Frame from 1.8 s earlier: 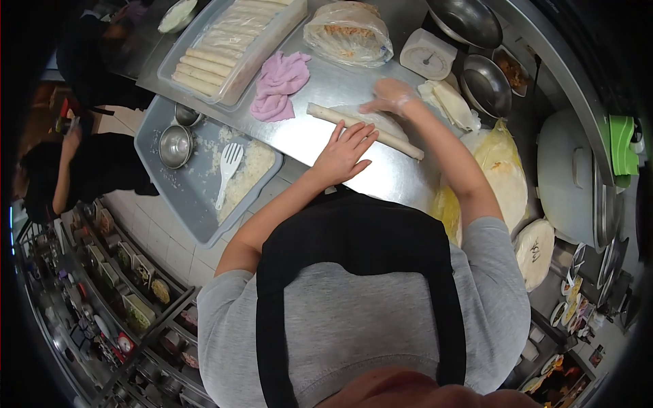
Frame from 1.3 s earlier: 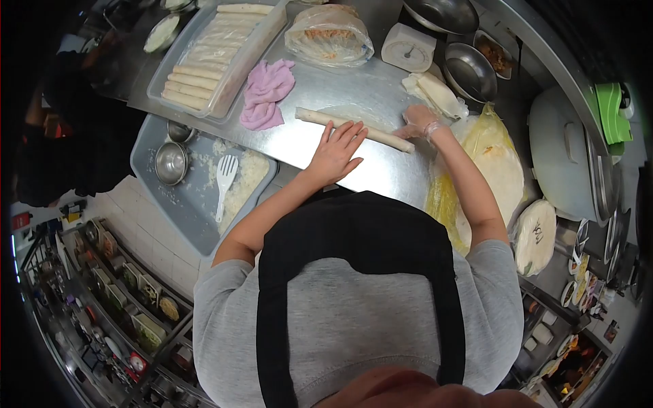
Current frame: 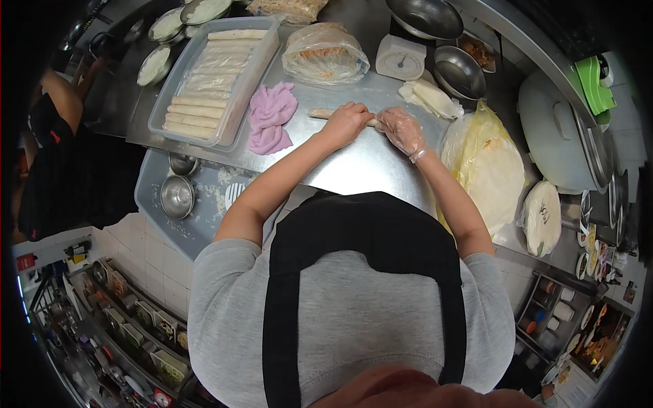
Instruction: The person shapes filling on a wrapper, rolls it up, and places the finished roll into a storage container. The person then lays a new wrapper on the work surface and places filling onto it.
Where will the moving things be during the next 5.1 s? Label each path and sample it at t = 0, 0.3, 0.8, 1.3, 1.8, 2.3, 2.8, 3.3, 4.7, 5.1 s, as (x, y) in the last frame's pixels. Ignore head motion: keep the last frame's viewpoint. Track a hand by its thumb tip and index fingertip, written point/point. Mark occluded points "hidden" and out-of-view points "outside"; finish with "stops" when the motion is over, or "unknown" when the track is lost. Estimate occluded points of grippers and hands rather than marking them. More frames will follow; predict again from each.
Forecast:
long filled spring roll: (359, 118) (349, 160) (361, 125) (389, 117) (382, 109) (388, 103) (387, 105) (388, 121) (375, 108) (392, 118)
left hand: (365, 126)/(371, 117) (358, 161)/(364, 154) (405, 137)/(401, 121) (425, 97)/(425, 89) (427, 76)/(414, 81) (427, 79)/(426, 79) (432, 76)/(431, 59) (437, 85)/(415, 92) (425, 89)/(424, 90) (433, 83)/(439, 62)
right hand: (381, 125)/(380, 120) (374, 161)/(376, 157) (438, 122)/(438, 118) (418, 100)/(419, 77) (417, 99)/(421, 73) (431, 89)/(418, 66) (417, 80)/(420, 58) (414, 104)/(405, 96) (407, 94)/(407, 71) (396, 115)/(378, 117)

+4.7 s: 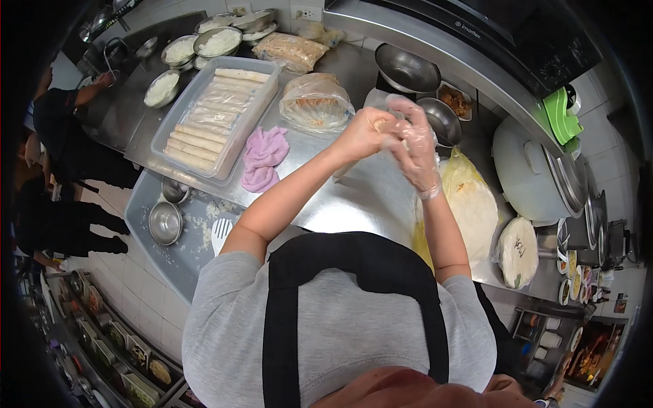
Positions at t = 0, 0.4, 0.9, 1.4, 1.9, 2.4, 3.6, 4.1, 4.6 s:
long filled spring roll: (358, 155) (372, 164) (359, 152) (360, 162) (361, 161) (359, 162) (362, 153) (354, 151) (352, 155)
left hand: (401, 138)/(401, 139) (407, 133)/(414, 114) (399, 131)/(392, 128) (400, 135)/(394, 139) (403, 138)/(405, 136) (402, 139)/(399, 142) (389, 138)/(388, 138) (385, 133)/(390, 125) (382, 140)/(380, 136)
right hand: (385, 142)/(387, 123) (376, 161)/(360, 163) (383, 146)/(384, 123) (395, 146)/(381, 124) (404, 138)/(390, 125) (382, 142)/(380, 129) (396, 120)/(392, 104) (375, 145)/(374, 128) (381, 140)/(379, 130)

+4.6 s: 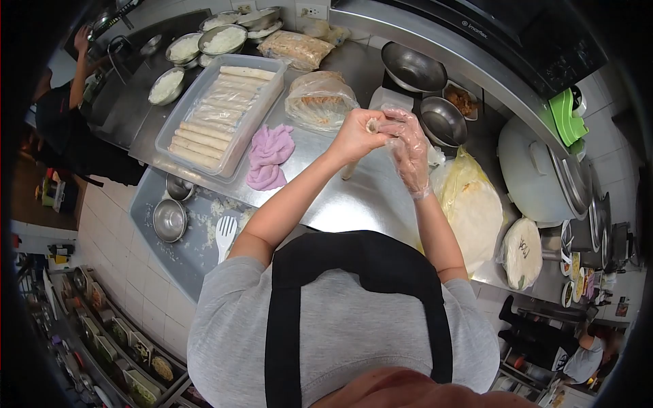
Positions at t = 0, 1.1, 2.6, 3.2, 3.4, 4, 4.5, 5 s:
long filled spring roll: (358, 154) (361, 148) (353, 164) (347, 159) (349, 163) (312, 195) (240, 198) (242, 186)
left hand: (389, 139)/(387, 135) (399, 137)/(390, 132) (400, 135)/(385, 139) (391, 138)/(390, 135) (394, 140)/(389, 140) (344, 141)/(341, 137) (311, 149)/(304, 151) (297, 139)/(294, 125)
right hand: (388, 139)/(385, 129) (391, 150)/(392, 130) (388, 152)/(379, 137) (379, 145)/(380, 131) (378, 148)/(376, 130) (336, 183)/(323, 188) (301, 161)/(288, 141) (294, 141)/(284, 125)

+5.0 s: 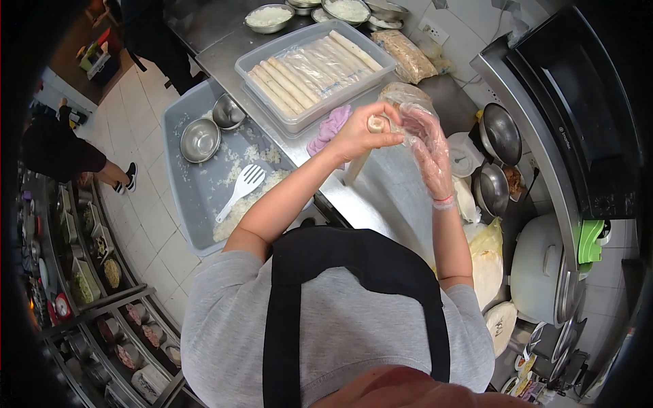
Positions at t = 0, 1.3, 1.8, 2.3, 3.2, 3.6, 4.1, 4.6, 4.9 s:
long filled spring roll: (361, 157) (343, 110) (347, 43) (351, 43) (361, 52) stops
yellow plastic wrapper bag: (480, 265) (480, 265) (480, 265) (480, 265) (480, 265) (480, 265) (457, 284) stops
left hand: (400, 141)/(402, 127) (318, 83)/(336, 103) (332, 36)/(339, 34) (326, 50)/(335, 46) (458, 323)/(473, 315) (442, 356)/(447, 348) (434, 280)/(446, 277) (442, 281)/(457, 284) (449, 280)/(462, 285)
right hand: (403, 143)/(399, 124) (382, 120)/(371, 106) (361, 58)/(365, 50) (373, 57)/(377, 57) (461, 263)/(466, 253) (467, 323)/(474, 313) (452, 303)/(468, 293) (453, 295)/(464, 289) (461, 288)/(467, 285)

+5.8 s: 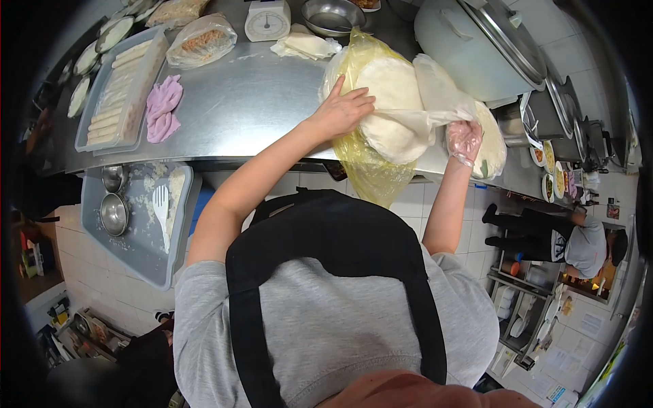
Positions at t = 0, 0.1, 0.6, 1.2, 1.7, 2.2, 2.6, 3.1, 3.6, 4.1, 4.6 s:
thin round wrapper: (437, 102) (446, 109) (504, 106) (245, 98) (246, 76) (250, 102) (244, 105) (243, 93) (251, 77) (251, 95) (253, 99)
yellow plastic wrapper bag: (375, 114) (379, 113) (373, 94) stops
left hand: (356, 114)/(369, 107) (360, 112)/(370, 107) (381, 97)/(387, 85) (164, 87)/(217, 69) (197, 73)/(197, 47) (212, 138)/(217, 127) (193, 127)/(202, 114) (253, 52)/(270, 29) (214, 96)/(214, 95) (207, 112)/(206, 117) (201, 106)/(198, 111)
right hand: (471, 116)/(463, 103) (484, 127)/(479, 116) (512, 120)/(508, 110) (270, 67)/(266, 60) (299, 44)/(301, 39) (318, 95)/(320, 91) (292, 87)/(301, 85) (273, 37)/(273, 33) (312, 63)/(294, 68) (300, 106)/(301, 107) (301, 82)/(309, 73)

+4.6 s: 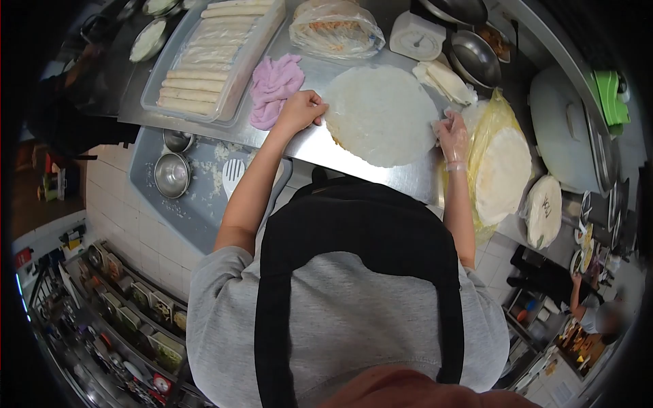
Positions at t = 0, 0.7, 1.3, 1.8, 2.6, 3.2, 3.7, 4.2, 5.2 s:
clear plastic bag of filling: (336, 30) (339, 15) (341, 26) (337, 19) (340, 29) stops
handful of orange filling: hidden hidden hidden hidden (332, 32) (340, 36) (346, 39) (357, 37) outside
left hand: (326, 105)/(319, 107) (311, 2)/(314, 2) (308, 8)/(307, 6) (303, 5)/(303, 5) (307, 16)/(309, 13) (311, 17)/(312, 14) (299, 30)/(301, 27) (299, 40)/(310, 39) (294, 65)/(298, 57)
right hand: (434, 120)/(442, 112) (337, 7)/(337, 4) (332, 19)/(326, 17) (321, 24)/(320, 21) (325, 37)/(323, 35) (330, 39)/(331, 32) (340, 49)/(341, 26) (360, 21)/(347, 22) outside

